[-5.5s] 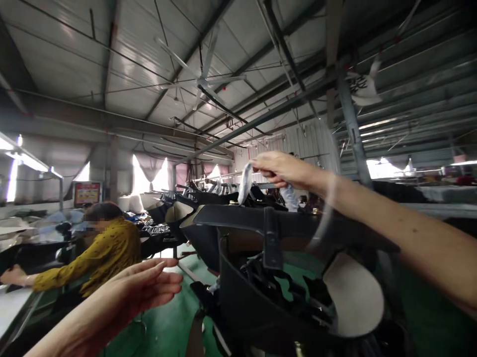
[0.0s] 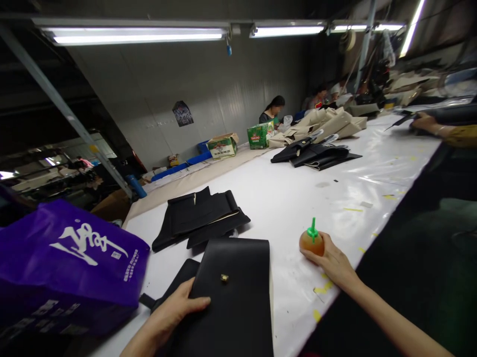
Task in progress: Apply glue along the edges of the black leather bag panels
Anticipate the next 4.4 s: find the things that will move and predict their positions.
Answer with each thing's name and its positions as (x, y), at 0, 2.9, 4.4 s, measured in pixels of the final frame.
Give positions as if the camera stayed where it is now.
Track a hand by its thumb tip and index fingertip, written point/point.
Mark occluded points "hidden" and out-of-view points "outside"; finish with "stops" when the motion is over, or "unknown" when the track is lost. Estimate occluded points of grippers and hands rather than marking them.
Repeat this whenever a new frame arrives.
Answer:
black leather bag panel with beige lining and gold clasp: (227, 297) (195, 296) (199, 261)
amber glue bottle with green nozzle: (312, 243) (321, 257) (315, 255)
left hand: (211, 299)/(214, 290) (175, 266)/(176, 250) (163, 227)/(161, 210)
right hand: (305, 247)/(315, 235) (317, 252)/(318, 237) (313, 251)/(315, 236)

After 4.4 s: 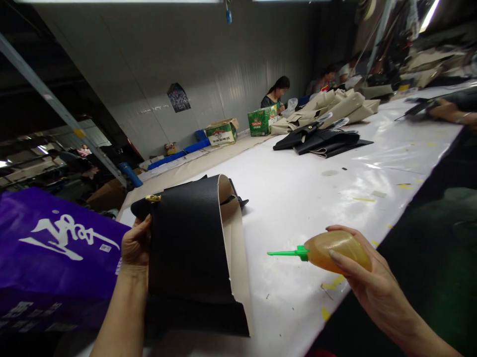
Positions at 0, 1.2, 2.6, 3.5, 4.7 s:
black leather bag panel with beige lining and gold clasp: (195, 256) (207, 287) (205, 287) (206, 280) (204, 277)
amber glue bottle with green nozzle: (334, 252) (296, 271) (296, 289) (299, 283) (304, 324)
left hand: (152, 219)/(149, 200) (176, 250)/(176, 236) (174, 249)/(173, 241) stops
right hand: (331, 248)/(330, 229) (289, 270)/(293, 250) (291, 295)/(293, 268) (294, 294)/(297, 267) (303, 342)/(296, 300)

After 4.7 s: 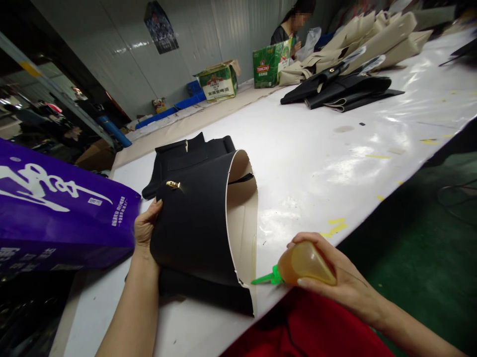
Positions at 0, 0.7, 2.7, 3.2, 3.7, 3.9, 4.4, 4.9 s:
black leather bag panel with beige lining and gold clasp: (201, 228) (201, 227) (215, 199) (162, 178) (183, 220) (190, 229) (196, 214) (198, 212)
amber glue bottle with green nozzle: (303, 266) (303, 255) hidden hidden (429, 234) (352, 214) (289, 192) (284, 199)
left hand: (164, 203)/(165, 196) (165, 203)/(165, 195) (188, 162)/(195, 167) (40, 114)/(19, 74) (140, 237)/(138, 203) (144, 236)/(142, 203) (155, 212)/(156, 189) (160, 209)/(160, 186)
right hand: (300, 279)/(296, 246) (298, 262)/(299, 233) unknown

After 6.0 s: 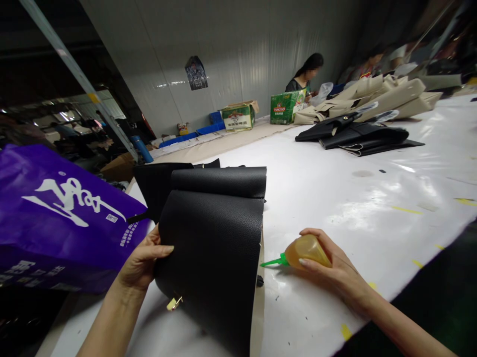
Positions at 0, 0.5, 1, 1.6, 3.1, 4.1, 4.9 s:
black leather bag panel with beige lining and gold clasp: (212, 253) (212, 251) (212, 249) (213, 249) (210, 263) stops
amber glue bottle with green nozzle: (306, 255) (306, 258) (308, 263) (303, 232) (304, 242) (326, 272) (314, 268)
left hand: (173, 244)/(176, 219) (175, 243)/(177, 217) (176, 242)/(179, 216) (177, 242)/(180, 217) (170, 258)/(173, 231) (172, 267)/(174, 240) (172, 266)/(173, 241)
right hand: (302, 258)/(303, 236) (303, 260)/(304, 238) (306, 268)/(304, 244) (298, 240)/(302, 220) (299, 244)/(304, 227) (324, 269)/(325, 252) (312, 271)/(316, 250)

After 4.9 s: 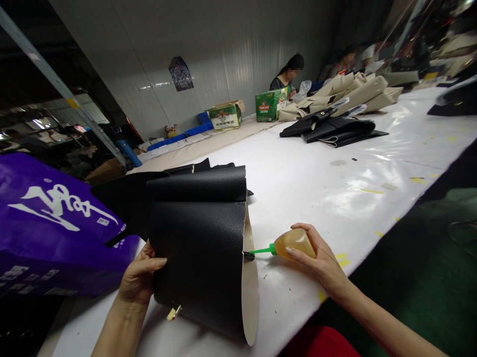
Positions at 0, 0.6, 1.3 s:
right hand: (290, 247)/(295, 230) (293, 255)/(297, 235) (292, 259)/(296, 235)

